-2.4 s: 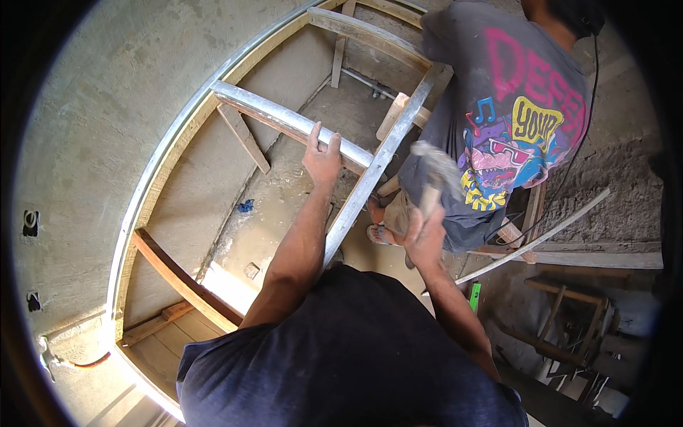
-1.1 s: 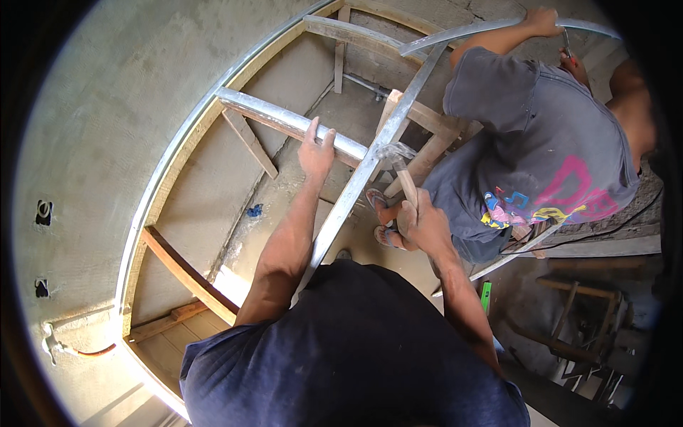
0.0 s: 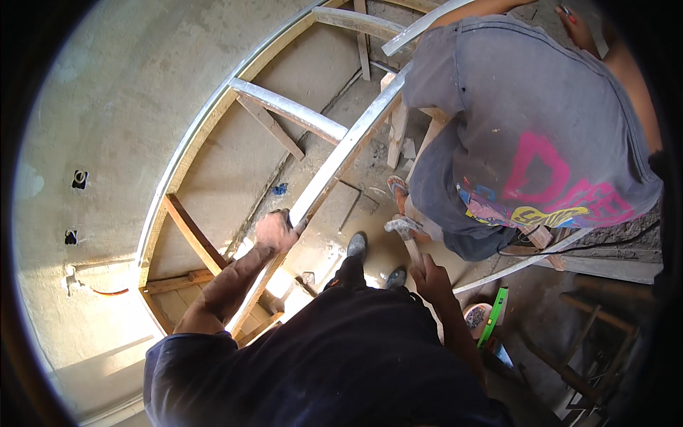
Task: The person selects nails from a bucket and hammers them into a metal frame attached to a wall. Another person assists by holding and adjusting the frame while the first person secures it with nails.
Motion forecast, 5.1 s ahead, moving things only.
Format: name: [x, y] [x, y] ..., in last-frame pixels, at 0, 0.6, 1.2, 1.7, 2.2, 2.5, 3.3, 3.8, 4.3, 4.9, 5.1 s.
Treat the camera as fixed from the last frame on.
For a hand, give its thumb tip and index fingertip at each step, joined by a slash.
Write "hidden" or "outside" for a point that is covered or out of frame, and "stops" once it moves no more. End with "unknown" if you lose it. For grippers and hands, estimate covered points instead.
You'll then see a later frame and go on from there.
claw hammer with wooden handle: [412, 248] [450, 277] [429, 284] [416, 272] [349, 231] [315, 183] [200, 154] [289, 86] [291, 93] stops
left hand: [306, 221]/[287, 224] [314, 211]/[301, 212] [416, 263]/[422, 248] [403, 248]/[415, 262] [335, 211]/[350, 228] [287, 191]/[303, 195] [200, 209]/[199, 206] [227, 206]/[229, 206] [234, 168]/[236, 169] [222, 101]/[224, 105] [237, 90]/[239, 95]
right hand: [411, 268]/[420, 260] [437, 291]/[444, 280] [417, 288]/[418, 267] [407, 285]/[406, 261] [343, 247]/[343, 224] [295, 193]/[299, 197] [186, 174]/[201, 165] [264, 96]/[261, 85] [260, 101]/[258, 90] [261, 104]/[256, 91] [264, 105]/[256, 90]

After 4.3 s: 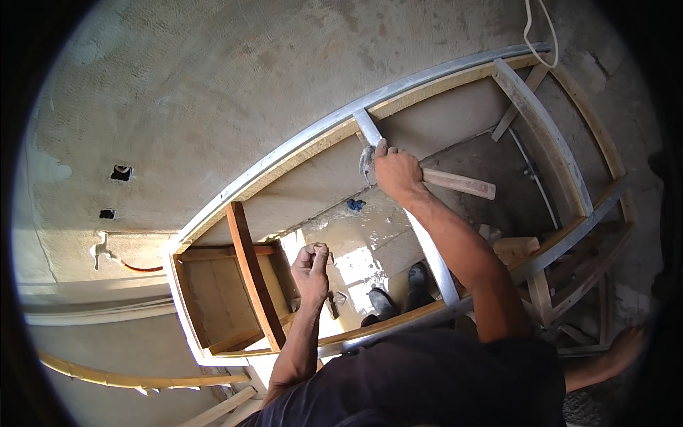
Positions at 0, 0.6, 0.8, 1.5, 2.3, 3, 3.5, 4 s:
claw hammer with wooden handle: [425, 175] [425, 178] [429, 178] [391, 160] [408, 141] [413, 131] [411, 133] [409, 124]
left hand: [323, 248]/[325, 249] [338, 141]/[340, 147] [363, 129]/[362, 135] [374, 137]/[373, 136] [378, 137]/[374, 140] [378, 136]/[376, 138] [375, 138]/[376, 136] [364, 143]/[371, 126]
right hand: [386, 163]/[389, 142] [384, 168]/[386, 143] [387, 172]/[387, 142] [389, 166]/[388, 143] [420, 162]/[421, 144] [421, 156]/[427, 139] [421, 154]/[425, 139] [415, 148]/[421, 131]

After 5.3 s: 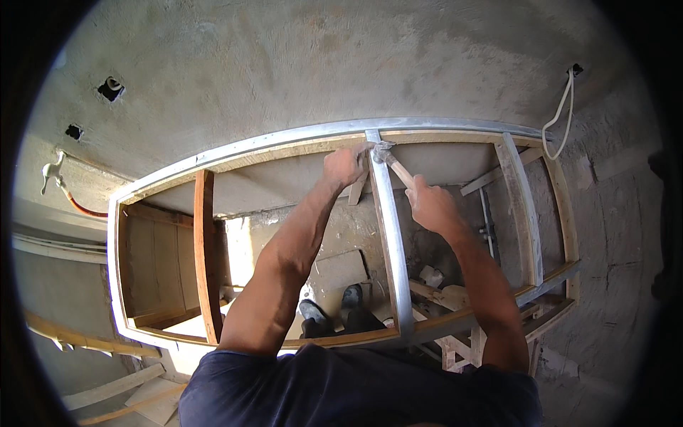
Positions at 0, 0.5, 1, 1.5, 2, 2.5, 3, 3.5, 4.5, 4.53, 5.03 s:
claw hammer with wooden handle: [401, 172] [402, 172] [395, 274] [309, 335] [345, 359] [402, 325] [613, 276] [564, 258] [510, 218] [510, 217] [499, 167]
left hand: [360, 162]/[371, 147] [362, 159]/[366, 144] [377, 252]/[393, 248] [307, 311]/[328, 297] [328, 344]/[332, 348] [368, 320]/[374, 311] [476, 214]/[469, 216] [452, 117]/[447, 119] [461, 119]/[457, 116] [461, 119]/[457, 116] [465, 122]/[460, 122]
right hand: [409, 192]/[419, 189] [410, 195]/[419, 193] [384, 289]/[398, 264] [311, 344]/[319, 334] [336, 368]/[353, 357] [394, 338]/[404, 326] [633, 263]/[629, 249] [546, 271]/[541, 265] [507, 246]/[505, 242] [507, 244]/[504, 240] [496, 188]/[502, 177]

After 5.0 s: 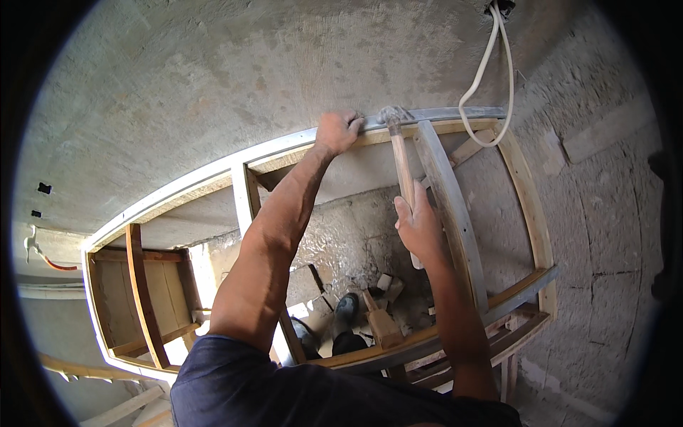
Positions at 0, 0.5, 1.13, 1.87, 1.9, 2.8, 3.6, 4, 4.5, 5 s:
claw hammer with wooden handle: [403, 171] [397, 151] [395, 155] [384, 163] [384, 162] [386, 152] [388, 148] [392, 165] [357, 313] [291, 348]
left hand: [362, 121]/[358, 122] [363, 122]/[356, 123] [361, 123]/[357, 123] [349, 112]/[349, 109] [349, 112]/[349, 109] [350, 112]/[350, 110] [349, 111]/[350, 110] [345, 111]/[347, 107] [350, 288]/[371, 252] [280, 340]/[319, 342]
right hand: [398, 200]/[411, 183] [391, 180]/[407, 165] [389, 182]/[403, 172] [378, 185]/[391, 178] [379, 183]/[393, 177] [387, 174]/[401, 169] [390, 172]/[402, 169] [392, 198]/[407, 191] [344, 332]/[364, 315] [295, 367]/[303, 344]

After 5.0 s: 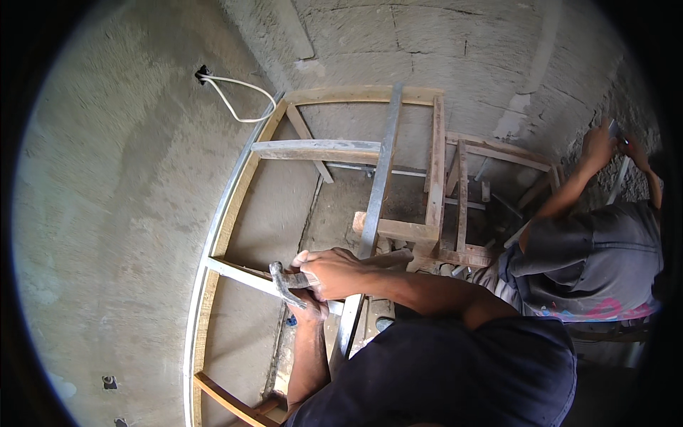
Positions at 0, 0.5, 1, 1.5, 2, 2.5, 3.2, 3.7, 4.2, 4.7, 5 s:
claw hammer with wooden handle: [302, 281] [342, 248] [376, 168] [457, 50] [396, 122] [390, 135] [388, 147] [392, 144] [387, 148] [394, 134] [390, 132]
left hand: [278, 272]/[304, 256] [336, 264]/[343, 267] [346, 182]/[348, 180] [352, 141]/[354, 145] [357, 148]/[356, 151] [358, 149]/[356, 153] [357, 150]/[357, 153] [343, 148]/[341, 145] [346, 157]/[333, 147] stops
right hand: [321, 291]/[307, 273] [346, 255]/[351, 243] [357, 176]/[359, 179] [448, 45]/[437, 41] [402, 140]/[403, 134] [400, 153]/[402, 139] [401, 159]/[405, 150] [404, 158]/[408, 150] [399, 163]/[403, 152] [396, 154]/[402, 146] [395, 154]/[400, 146]

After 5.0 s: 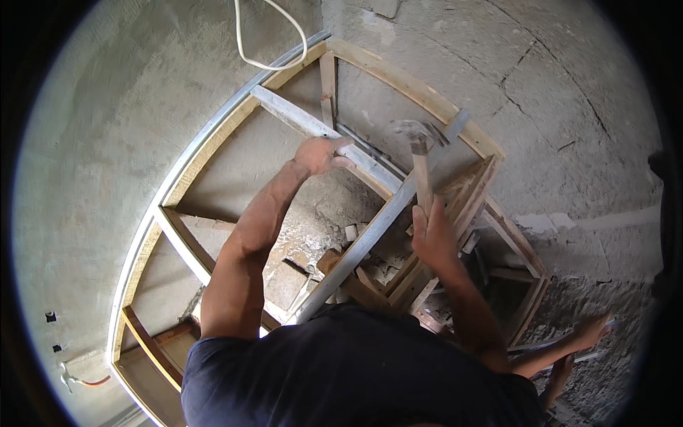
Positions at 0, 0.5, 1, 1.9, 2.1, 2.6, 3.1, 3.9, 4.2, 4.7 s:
claw hammer with wooden handle: [423, 179] [413, 184] [407, 185] [395, 190] [367, 201] [359, 216] [379, 198] [388, 157] [476, 117] [336, 118]
left hand: [352, 166]/[350, 141] [352, 164]/[351, 138] [352, 167]/[350, 140] [375, 180]/[380, 163] [368, 190]/[371, 164] [356, 194]/[384, 198] [366, 200]/[375, 214] [352, 160]/[352, 161] [265, 94]/[269, 97] [270, 94]/[271, 96]
right hand: [411, 212]/[423, 199] [412, 210]/[422, 202] [410, 212]/[423, 205] [381, 205]/[387, 201] [376, 216]/[377, 207] [369, 232]/[375, 218] [374, 216]/[381, 208] [378, 155]/[380, 149] [411, 128]/[403, 119] [351, 152]/[357, 132]

